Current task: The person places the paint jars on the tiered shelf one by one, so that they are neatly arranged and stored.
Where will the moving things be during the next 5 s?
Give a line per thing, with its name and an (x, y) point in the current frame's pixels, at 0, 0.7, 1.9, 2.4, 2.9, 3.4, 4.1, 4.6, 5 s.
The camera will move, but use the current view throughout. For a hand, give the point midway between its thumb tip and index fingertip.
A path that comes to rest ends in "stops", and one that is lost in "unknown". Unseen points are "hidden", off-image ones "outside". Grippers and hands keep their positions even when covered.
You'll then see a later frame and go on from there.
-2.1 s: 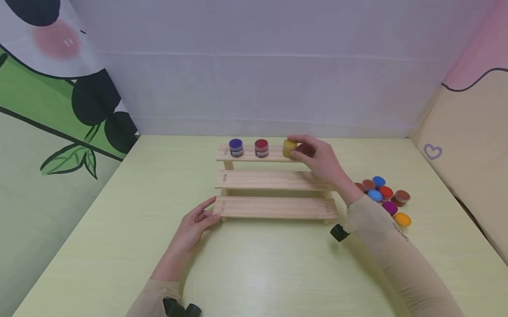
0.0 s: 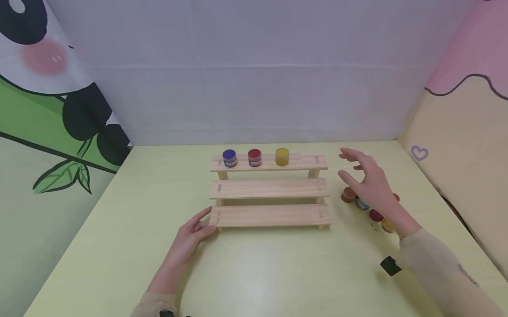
reddish brown paint jar: (348, 195) (348, 195) (348, 195) (346, 198) (345, 188) (345, 168) (339, 149) (330, 149) (323, 150)
right hand: (332, 161) (336, 178) (338, 190) (339, 193) (338, 182) (337, 163) (330, 143) (322, 141) (315, 141)

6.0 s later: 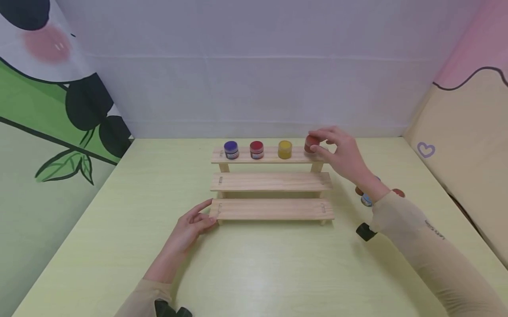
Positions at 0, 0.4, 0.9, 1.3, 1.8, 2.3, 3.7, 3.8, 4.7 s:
right hand: (303, 141) (302, 143) (301, 145) (300, 147) (300, 146) (300, 147) (306, 141) (307, 141) (323, 144)

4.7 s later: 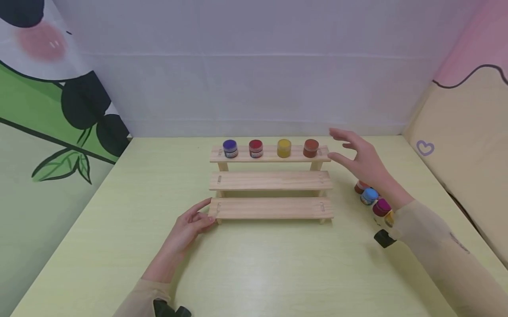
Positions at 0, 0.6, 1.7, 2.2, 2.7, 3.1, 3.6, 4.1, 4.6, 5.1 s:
orange-lidded paint jar: (390, 218) (390, 218) (390, 218) (390, 218) (395, 219) (395, 218) (398, 218) (400, 201) (371, 181) (335, 175)
right hand: (322, 143) (339, 158) (390, 202) (395, 214) (389, 216) (388, 216) (390, 215) (391, 198) (364, 181) (327, 174)

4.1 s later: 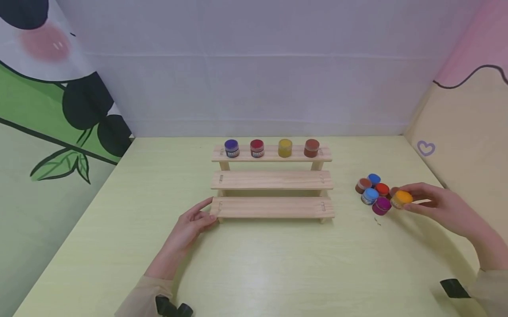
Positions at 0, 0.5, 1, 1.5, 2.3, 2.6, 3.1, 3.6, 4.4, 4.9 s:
orange-lidded paint jar: (401, 200) (372, 180) (336, 174) (291, 178) (246, 178) (239, 175) (234, 176) stops
right hand: (392, 198) (365, 180) (328, 174) (283, 177) (239, 176) (232, 174) (227, 175) stops

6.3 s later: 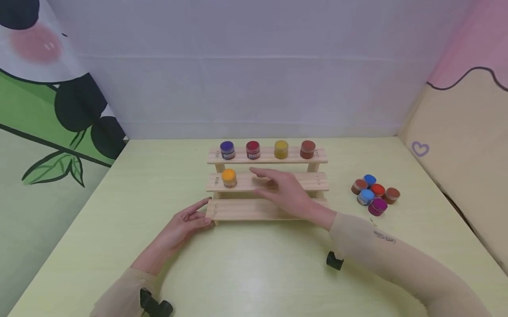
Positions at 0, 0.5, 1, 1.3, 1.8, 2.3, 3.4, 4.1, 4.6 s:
magenta paint jar: (378, 207) (378, 207) (378, 207) (378, 207) (378, 207) (378, 207) (378, 206) (376, 197) (361, 189)
right hand: (245, 181) (258, 183) (279, 179) (298, 178) (336, 180) (367, 188) (369, 206) (368, 198) (353, 189)

